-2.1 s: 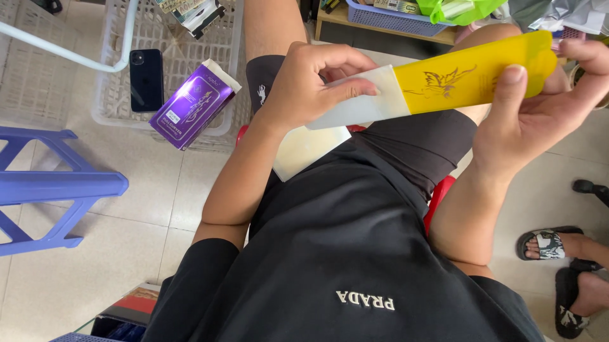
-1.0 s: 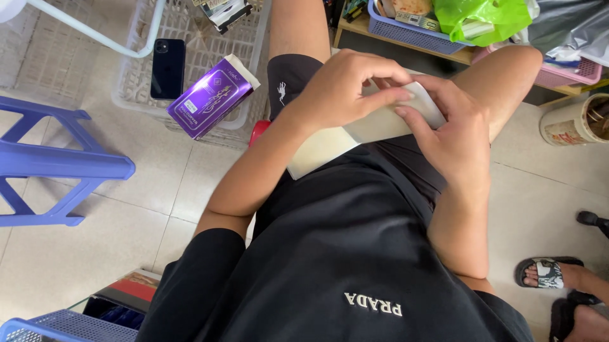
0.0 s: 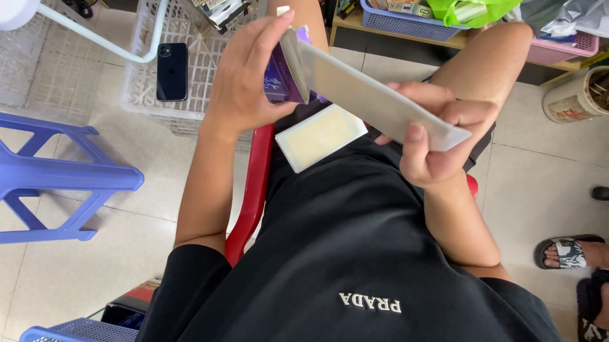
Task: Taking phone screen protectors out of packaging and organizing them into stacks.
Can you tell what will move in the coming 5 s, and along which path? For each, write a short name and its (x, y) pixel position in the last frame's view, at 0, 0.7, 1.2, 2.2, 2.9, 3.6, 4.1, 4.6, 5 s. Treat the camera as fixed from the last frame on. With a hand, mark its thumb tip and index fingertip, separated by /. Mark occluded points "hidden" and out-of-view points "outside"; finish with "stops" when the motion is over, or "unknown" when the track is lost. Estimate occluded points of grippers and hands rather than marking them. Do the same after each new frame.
purple cardboard box: (281, 71) (294, 74) (330, 88) (228, 58) (219, 64) stops
white translucent sleeve: (376, 100) (387, 116) (358, 96) hidden hidden hidden hidden hidden hidden
white translucent sleeve: (321, 137) (321, 137) (321, 137) (338, 87) (399, 99) (386, 112) (381, 37) (438, 57) outside
yellow screen protector: hidden hidden hidden hidden hidden hidden (499, 145) (440, 102) (413, 44)
left hand: (299, 94)/(280, 22) (324, 112)/(321, 43) (344, 129)/(351, 43) (254, 74)/(226, 18) (377, 138)/(410, 100) (373, 150)/(403, 109) (384, 94)/(398, 89) (409, 102)/(460, 87) (377, 20)/(455, 28)
right hand: (414, 115)/(444, 106) (419, 122)/(455, 118) (439, 83)/(434, 40) (362, 68)/(366, 46) (428, 99)/(451, 91) (420, 106)/(433, 97) outside/(608, 126) (500, 117)/(527, 64) (363, 159)/(352, 121)

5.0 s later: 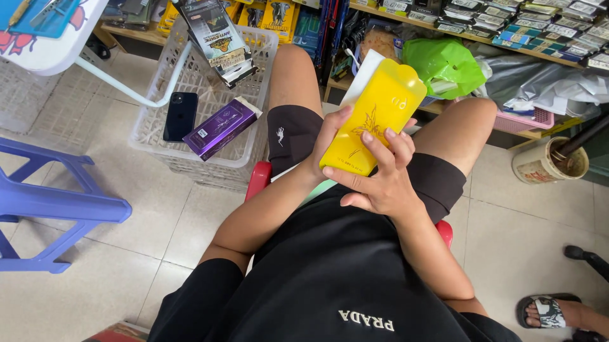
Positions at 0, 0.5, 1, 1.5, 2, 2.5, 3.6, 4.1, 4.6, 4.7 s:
purple cardboard box: (222, 128) (222, 128) (222, 128) (222, 128) (222, 128) (222, 128) (222, 128) (253, 85) (325, 86) (327, 81)
white translucent sleeve: (362, 81) (371, 92) (410, 137) (373, 134) (370, 123) (370, 117) (357, 144) (361, 132) (406, 110) (410, 114)
yellow screen protector: (374, 119) (382, 131) (403, 174) (422, 156) (474, 135) (467, 136) hidden hidden hidden hidden
left hand: (347, 101)/(403, 110) (363, 117)/(397, 129) (394, 160)/(405, 185) (363, 132)/(370, 114) (367, 124)/(365, 107) (372, 120)/(374, 101) (278, 110)/(268, 97) (262, 107)/(247, 68) (326, 125)/(335, 65) (323, 117)/(329, 63)
right hand: (338, 205)/(329, 173) (400, 171)/(372, 128) (438, 151)/(437, 128) (448, 151)/(458, 146) (523, 155)/(551, 145) (514, 158)/(544, 155) (378, 141)/(387, 123) (393, 130)/(400, 123) (441, 132)/(469, 124) (443, 139)/(477, 128)

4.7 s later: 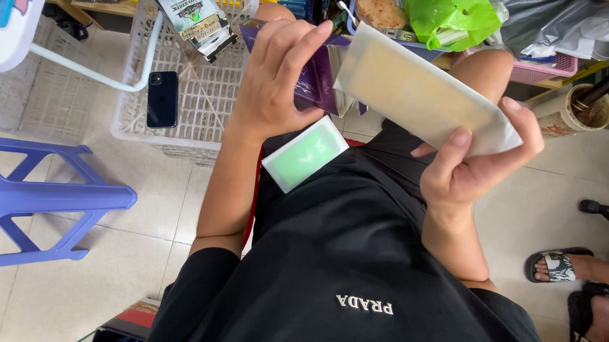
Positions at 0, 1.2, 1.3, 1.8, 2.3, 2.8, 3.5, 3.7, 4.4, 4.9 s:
purple cardboard box: (312, 76) (325, 106) (323, 111) (253, 65) (220, 91) (215, 100) stops
white translucent sleeve: (423, 93) (407, 132) (388, 114) hidden hidden hidden hidden hidden hidden hidden
white translucent sleeve: (304, 154) (304, 154) (304, 154) (302, 157) (307, 150) (316, 149) (325, 123) (338, 125) (381, 151) (383, 153)
left hand: (317, 98)/(319, 35) (342, 124)/(355, 60) (349, 136)/(355, 62) (268, 91)/(243, 36) (238, 108)/(215, 69) (306, 94)/(303, 62) (312, 111)/(317, 111) (333, 91)/(340, 91) (370, 176)/(394, 145) (369, 180)/(390, 151)
right hand: (465, 126)/(510, 110) (423, 164)/(479, 108) (419, 189)/(486, 120) (329, 143)/(334, 121) (337, 128)/(339, 115) (344, 121)/(348, 116) (354, 102)/(358, 99) (372, 100)/(380, 95) (411, 154)/(415, 146) (425, 141)/(425, 139)

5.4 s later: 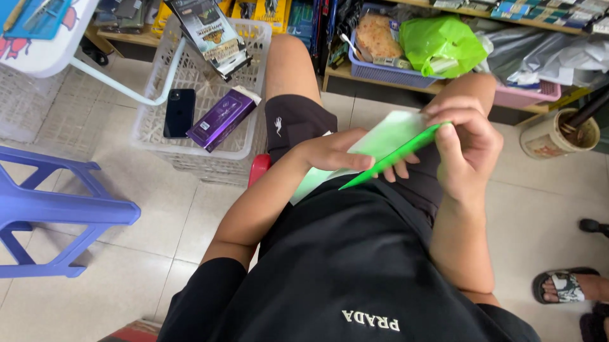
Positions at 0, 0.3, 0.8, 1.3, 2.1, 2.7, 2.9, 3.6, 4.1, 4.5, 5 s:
purple cardboard box: (223, 119) (223, 119) (223, 119) (223, 119) (223, 119) (223, 119) (223, 119) (223, 119) (235, 116) (239, 113) (295, 84)
white translucent sleeve: (383, 138) (362, 121) (327, 70) (339, 79) (365, 116) (365, 122) (365, 116) (357, 123) (356, 124) (363, 122) (386, 111)
green screen protector: (395, 157) (383, 142) (353, 96) (361, 110) (392, 139) (464, 123) (451, 117) hidden hidden hidden hidden
left hand: (372, 162)/(406, 149) (355, 152)/(403, 129) (325, 87)/(379, 78) (337, 101)/(371, 106) (370, 126)/(371, 117) (354, 121)/(360, 110) (363, 120)/(363, 106) (358, 119)/(361, 107) (252, 115)/(236, 91) (249, 126)/(236, 93) (304, 111)/(297, 54)
right hand: (449, 121)/(442, 126) (414, 135)/(425, 106) (333, 191)/(325, 158) (367, 172)/(345, 123) (402, 133)/(411, 114) (506, 120)/(517, 116) (473, 115)/(516, 102) (366, 129)/(380, 102) (379, 120)/(389, 115) (389, 120)/(399, 115) (407, 134)/(439, 125)

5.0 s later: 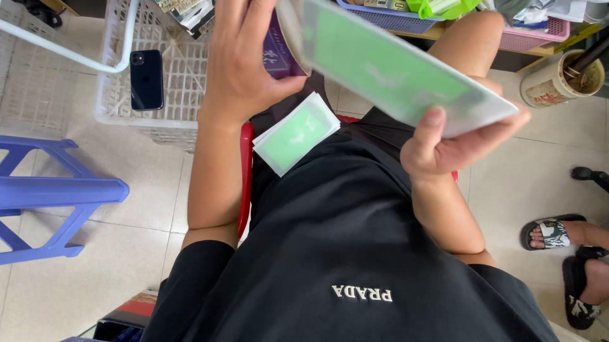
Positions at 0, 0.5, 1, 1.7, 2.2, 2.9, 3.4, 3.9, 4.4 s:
purple cardboard box: (278, 46) (291, 42) (302, 57) (309, 67) (306, 69) (255, 34) (212, 41) (207, 56) (205, 56)
white translucent sleeve: (400, 74) (414, 83) (414, 79) (422, 85) (406, 79) hidden hidden hidden hidden
white translucent sleeve: (297, 134) (297, 134) (297, 134) (297, 134) (297, 134) (293, 129) (303, 109) (309, 100) (308, 109)
left hand: (292, 74)/outside (311, 76)/outside (326, 86)/(329, 9) (338, 95)/(346, 29) (339, 106)/(345, 30) (264, 59)/(246, 3) (232, 62)/(207, 8) (227, 62)/(198, 13) (275, 41)/(269, 17)
right hand: (425, 106)/(467, 93) (444, 111)/(498, 109) (451, 91)/(490, 92) (448, 111)/(531, 64) (413, 90)/(488, 74) (319, 106)/(325, 76) (325, 93)/(324, 86) (338, 75)/(345, 69) (343, 76)/(353, 68)

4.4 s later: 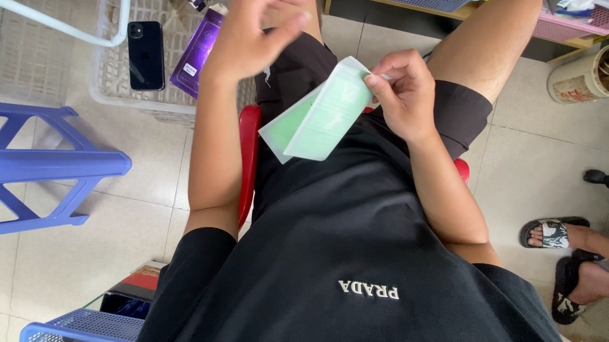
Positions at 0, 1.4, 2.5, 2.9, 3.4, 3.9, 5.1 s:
white translucent sleeve: (329, 110) (414, 115) (381, 88) (435, 95) (443, 58) (396, 135) (434, 137)
green screen protector: hidden hidden (548, 105) (433, 125) (422, 102) (401, 63) (436, 119)
left hand: (301, 32)/(297, 3) (388, 151)/(428, 122) (372, 115)/(384, 106) (405, 119)/(441, 108) (412, 98)/(457, 81) (367, 32)/(437, 37) (429, 93)/(466, 97)
right hand: (370, 76)/(382, 69) (441, 105)/(479, 90) outside (515, 73)/(508, 74) (487, 50)/(484, 51) (391, 156)/(397, 94) (477, 98)/(487, 41)

